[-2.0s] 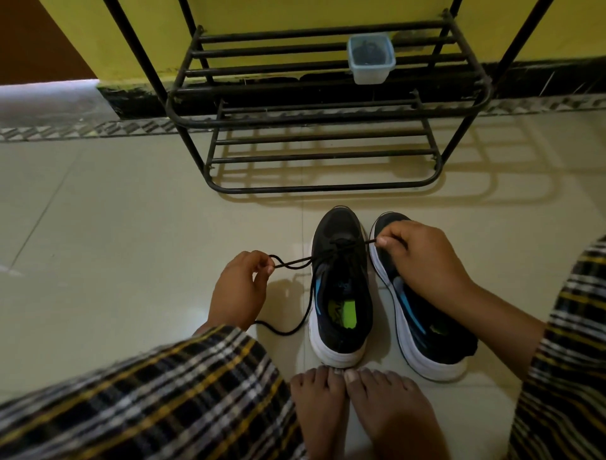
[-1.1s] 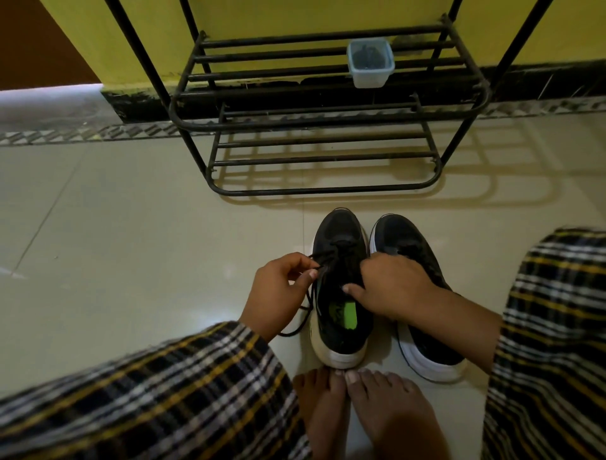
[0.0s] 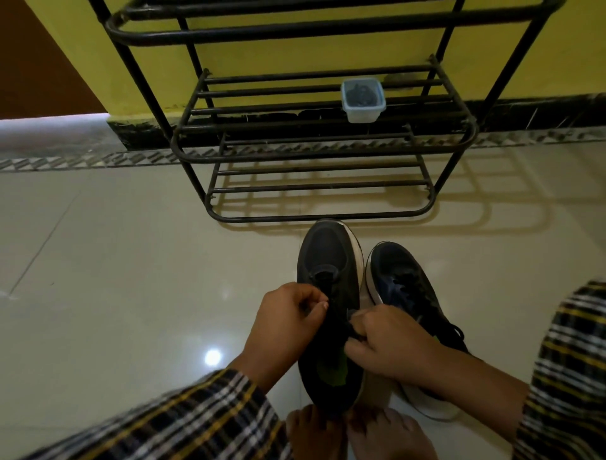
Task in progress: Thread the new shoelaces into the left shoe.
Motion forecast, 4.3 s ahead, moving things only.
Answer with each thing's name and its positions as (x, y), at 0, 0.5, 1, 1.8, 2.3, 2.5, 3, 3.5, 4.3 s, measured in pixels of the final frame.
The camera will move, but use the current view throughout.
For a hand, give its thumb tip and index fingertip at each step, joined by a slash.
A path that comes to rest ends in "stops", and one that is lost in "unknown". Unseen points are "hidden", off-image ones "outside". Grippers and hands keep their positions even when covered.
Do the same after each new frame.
black shoelace: (326, 287) (324, 290) (324, 287) (325, 287) (321, 287) (325, 287) (330, 286) (333, 288) (343, 279)
left hand: (324, 298)/(328, 301) (324, 303)/(330, 305) (322, 296)/(329, 302) (324, 293)/(329, 296) (322, 295)/(326, 293) (323, 303)/(310, 285) (315, 338)/(295, 297) (318, 337)/(299, 295) (317, 345)/(301, 296)
right hand: (347, 340)/(373, 342) (348, 345)/(372, 345) (341, 343)/(366, 348) (331, 300)/(332, 294) (325, 292)/(328, 293) (333, 290)/(335, 294) (355, 262)/(356, 268) (375, 269)/(372, 273) (365, 227)/(368, 233)

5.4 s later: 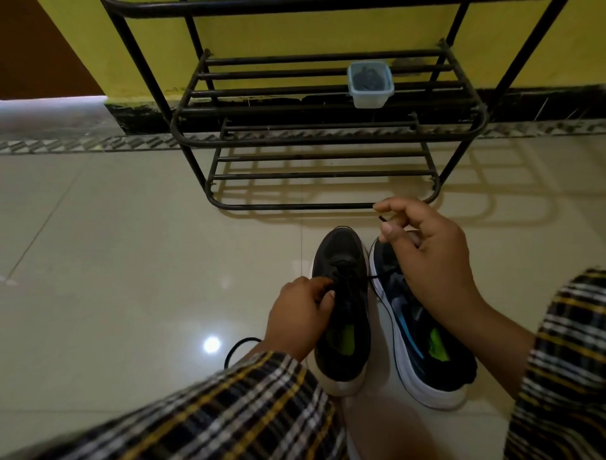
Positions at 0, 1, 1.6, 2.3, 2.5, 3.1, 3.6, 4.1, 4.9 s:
black shoelace: (352, 276) (348, 281) (352, 283) (343, 280) (338, 282) (331, 284) (311, 279) (310, 301) (305, 314)
left hand: (334, 288)/(335, 278) (330, 293)/(341, 282) (344, 288)/(351, 291) (323, 294)/(331, 304) (310, 287)/(318, 299) (304, 295)/(307, 287) (247, 254)/(268, 257) (273, 291)/(274, 305) (327, 427)/(321, 436)
right hand: (382, 225)/(372, 214) (343, 292)/(345, 298) (354, 294)/(354, 296) (327, 374)/(344, 357) (326, 377)/(329, 353) (328, 371)/(326, 349) (329, 370)/(328, 348) (329, 373)/(332, 355) (328, 374)/(333, 354)

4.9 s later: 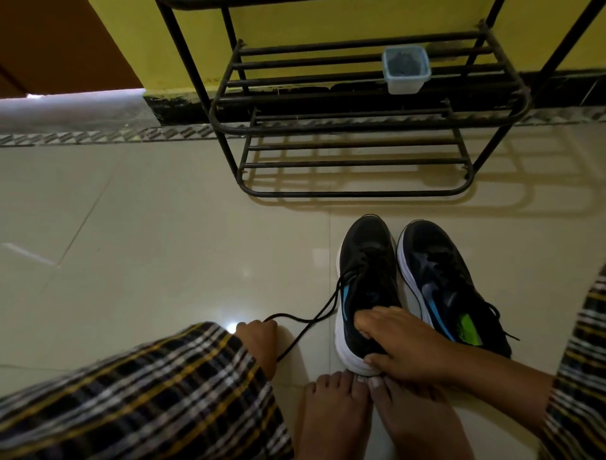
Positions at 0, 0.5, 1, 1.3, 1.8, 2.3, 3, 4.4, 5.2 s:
black shoelace: (333, 297) (331, 296) (337, 283) (342, 279) (342, 279) (333, 280) (341, 279) (361, 267) (354, 267)
left hand: (355, 403)/(349, 411) (343, 376)/(338, 380) (311, 294)/(313, 277) (322, 280)/(329, 277) (327, 289)/(320, 293) (333, 252)/(340, 269) (300, 267)/(307, 288) (352, 276)/(357, 271) (353, 278)/(355, 280)
right hand: (358, 352)/(364, 333) (360, 353)/(366, 336) (360, 352)/(366, 334) (360, 351)/(365, 334) (361, 351)/(366, 333) (339, 318)/(346, 298) (393, 284)/(393, 294) (374, 288)/(400, 298) (367, 297)/(392, 306)

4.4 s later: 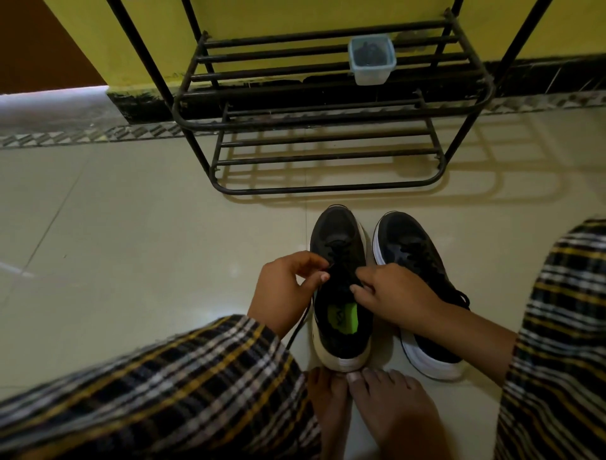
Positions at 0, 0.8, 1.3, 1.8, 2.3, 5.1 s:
black shoelace: (332, 263) (326, 262) (329, 263) (327, 263) (326, 259) (347, 254)
left hand: (324, 271)/(328, 267) (325, 274)/(327, 276) (327, 275)/(329, 281) (328, 280)/(326, 289) (334, 265)/(327, 295) (333, 295)/(311, 257)
right hand: (348, 283)/(372, 291) (339, 292)/(364, 300) (337, 294)/(363, 301) (339, 299)/(357, 303) (331, 299)/(344, 301) (377, 203)/(379, 216)

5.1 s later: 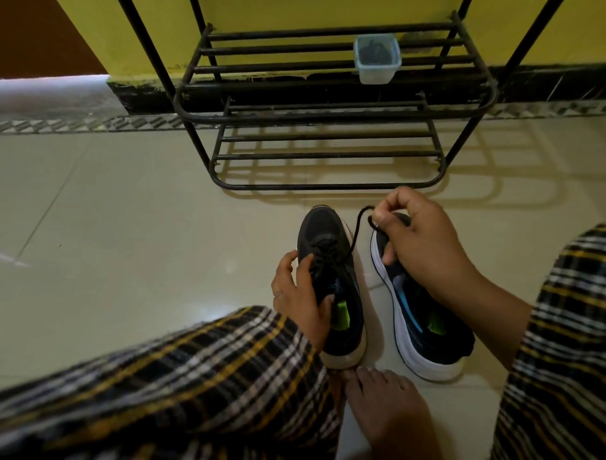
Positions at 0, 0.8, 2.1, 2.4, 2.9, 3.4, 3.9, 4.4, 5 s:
black shoelace: (346, 252) (338, 264) (324, 264) (325, 263) (325, 260) (326, 259) (325, 258) (323, 261) (341, 266)
left hand: (330, 294)/(309, 255) (321, 270)/(317, 268) (311, 275)/(314, 272) (311, 275)/(314, 272) (316, 277)/(316, 272) (316, 277)/(317, 271) (317, 279)/(321, 275) (317, 277)/(316, 274) (305, 279)/(314, 278)
right hand: (377, 202)/(379, 215) (353, 285)/(349, 275) (327, 271)/(332, 280) (330, 275)/(332, 282) (326, 270)/(328, 277) (326, 263)/(329, 273) (323, 261)/(326, 274) (317, 277)/(317, 280) (365, 244)/(362, 251)

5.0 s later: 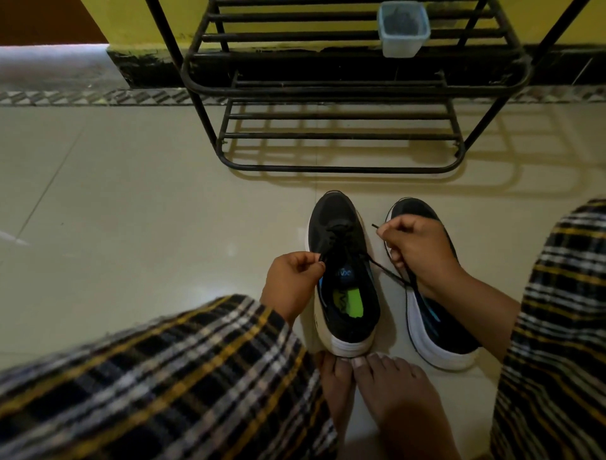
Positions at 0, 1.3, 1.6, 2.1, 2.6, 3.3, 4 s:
black shoelace: (356, 251) (357, 249) (355, 246) (319, 260) (317, 252) (313, 277) (318, 259)
left hand: (318, 264)/(327, 264) (346, 262)/(352, 264) (346, 259)/(350, 265) (268, 231)/(273, 233) (255, 217)/(273, 230) (299, 284)/(295, 298) (274, 263)/(274, 276)
right hand: (382, 230)/(380, 237) (356, 265)/(356, 271) (356, 280)/(366, 274) (355, 339)/(345, 324) (350, 339)/(342, 322) stops

